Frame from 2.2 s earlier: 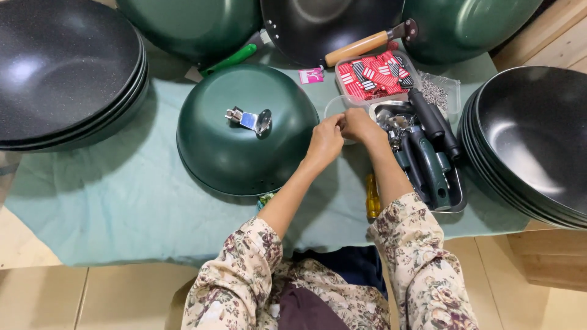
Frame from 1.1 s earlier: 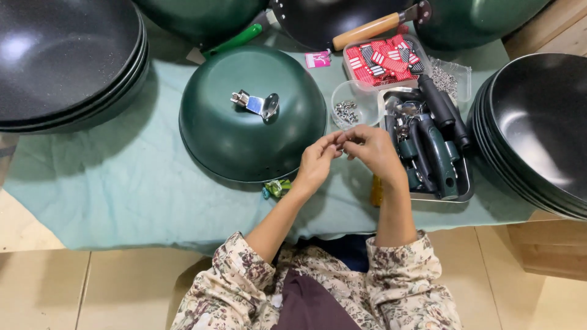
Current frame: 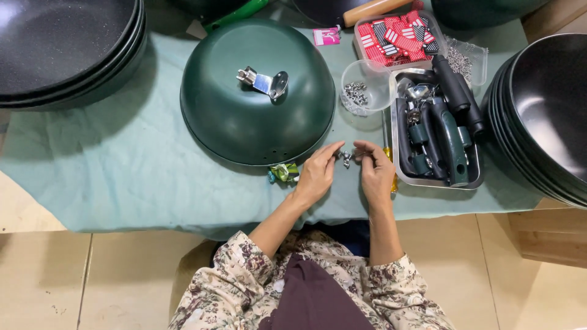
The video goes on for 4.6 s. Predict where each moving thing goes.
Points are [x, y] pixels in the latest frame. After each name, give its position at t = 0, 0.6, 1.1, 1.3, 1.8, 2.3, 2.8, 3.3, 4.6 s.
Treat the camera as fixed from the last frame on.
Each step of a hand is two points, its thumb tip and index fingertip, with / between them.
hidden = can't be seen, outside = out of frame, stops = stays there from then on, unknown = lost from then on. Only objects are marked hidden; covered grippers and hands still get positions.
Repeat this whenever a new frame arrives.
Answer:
left hand: [332, 158]/[345, 142] [330, 160]/[348, 147] [330, 160]/[347, 146] [332, 161]/[347, 145] [330, 160]/[345, 142] [336, 162]/[344, 145] [342, 166]/[348, 148] [345, 163]/[352, 149] [337, 155]/[339, 141]
right hand: [367, 155]/[355, 144] [370, 153]/[359, 144] [367, 153]/[357, 142] [364, 152]/[357, 141] [364, 157]/[356, 142] [359, 157]/[353, 142] [359, 156]/[350, 145] [361, 154]/[352, 143] [364, 150]/[372, 138]

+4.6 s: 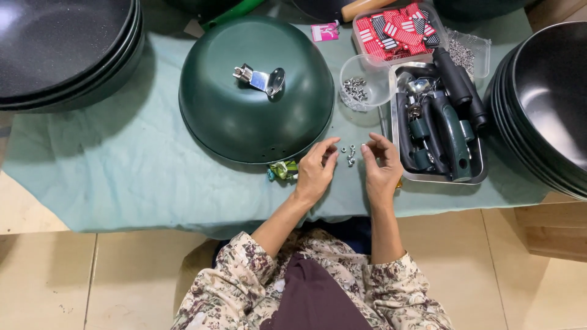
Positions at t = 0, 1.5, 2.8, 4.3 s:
left hand: [337, 153]/[339, 139] [352, 159]/[347, 159] [352, 87]/[349, 89] [298, 160]/[304, 154]
right hand: [364, 148]/[372, 135] [372, 117]/[370, 115] [370, 79]/[370, 83] [304, 103]/[304, 90]

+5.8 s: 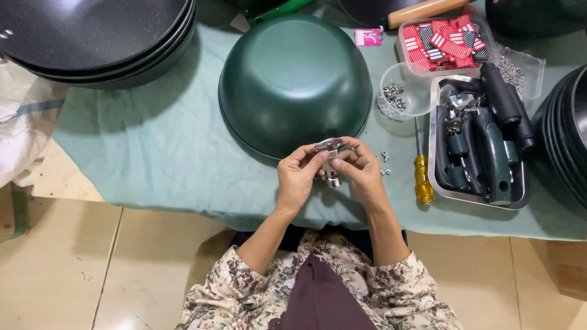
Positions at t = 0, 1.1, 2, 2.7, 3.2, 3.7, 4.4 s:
dark green wok: [295, 88] [298, 82] [296, 78] [295, 76] [294, 70] [289, 69] [286, 59]
shiny metal handle bracket: [330, 161] [347, 150] [322, 154] [314, 152] [321, 143] [314, 144] [313, 129]
left hand: [327, 153]/[324, 145] [303, 145]/[309, 142] [313, 144]/[312, 128] [310, 135]/[307, 125] [316, 128]/[308, 113] [309, 131]/[297, 113] [304, 111]/[297, 104]
right hand: [333, 163]/[339, 140] [352, 150]/[363, 135] [329, 159]/[331, 142] [342, 151]/[339, 137] [382, 153]/[386, 148] [376, 149]/[381, 146] [314, 112]/[313, 104]

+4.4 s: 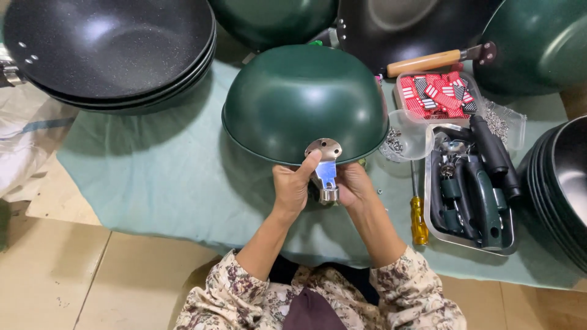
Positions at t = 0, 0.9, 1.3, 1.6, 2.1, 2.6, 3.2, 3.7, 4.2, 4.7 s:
shiny metal handle bracket: [326, 170] [332, 153] [332, 155] [331, 155] [335, 155] [332, 159] stops
left hand: [318, 152]/[312, 145] [324, 136]/[319, 132] [324, 143]/[319, 139] [324, 143]/[318, 139] [332, 138]/[324, 131] [327, 145]/[319, 136] [330, 146]/[324, 139] stops
right hand: [326, 153]/[325, 145] [321, 147]/[319, 133] [321, 148]/[320, 133] [328, 152]/[326, 136] [357, 158]/[356, 152] [380, 190]/[376, 185] [373, 162]/[373, 154] [333, 139]/[331, 136] [336, 136]/[329, 138] [333, 136]/[334, 130]

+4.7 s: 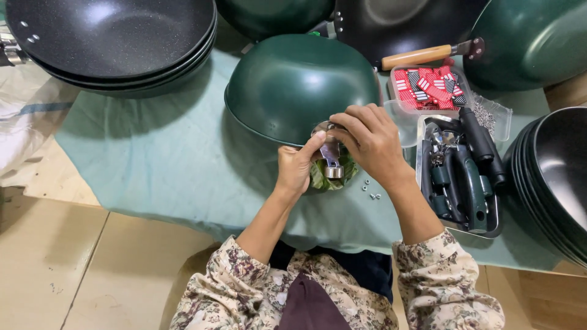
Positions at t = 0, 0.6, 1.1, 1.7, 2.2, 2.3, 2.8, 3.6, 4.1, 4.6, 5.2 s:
right hand: [332, 124]/[333, 117] [332, 126]/[332, 125] [329, 126]/[332, 124] [361, 127]/[335, 128] [359, 126]/[339, 140] [355, 121]/[332, 124] [330, 129]/[330, 123] [381, 173]/[380, 171] [386, 189]/[384, 187] [340, 152]/[342, 148] [331, 142]/[336, 125]

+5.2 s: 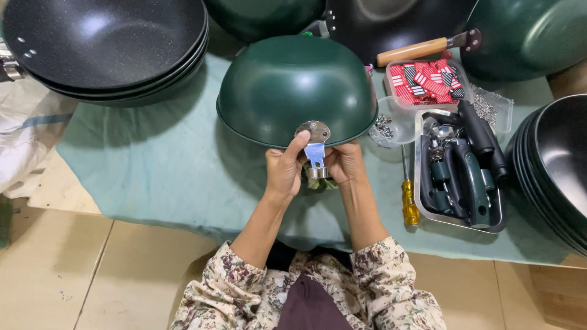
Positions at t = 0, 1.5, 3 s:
right hand: [324, 137]/[329, 120] [367, 188]/[369, 180] [329, 160]/[328, 156]

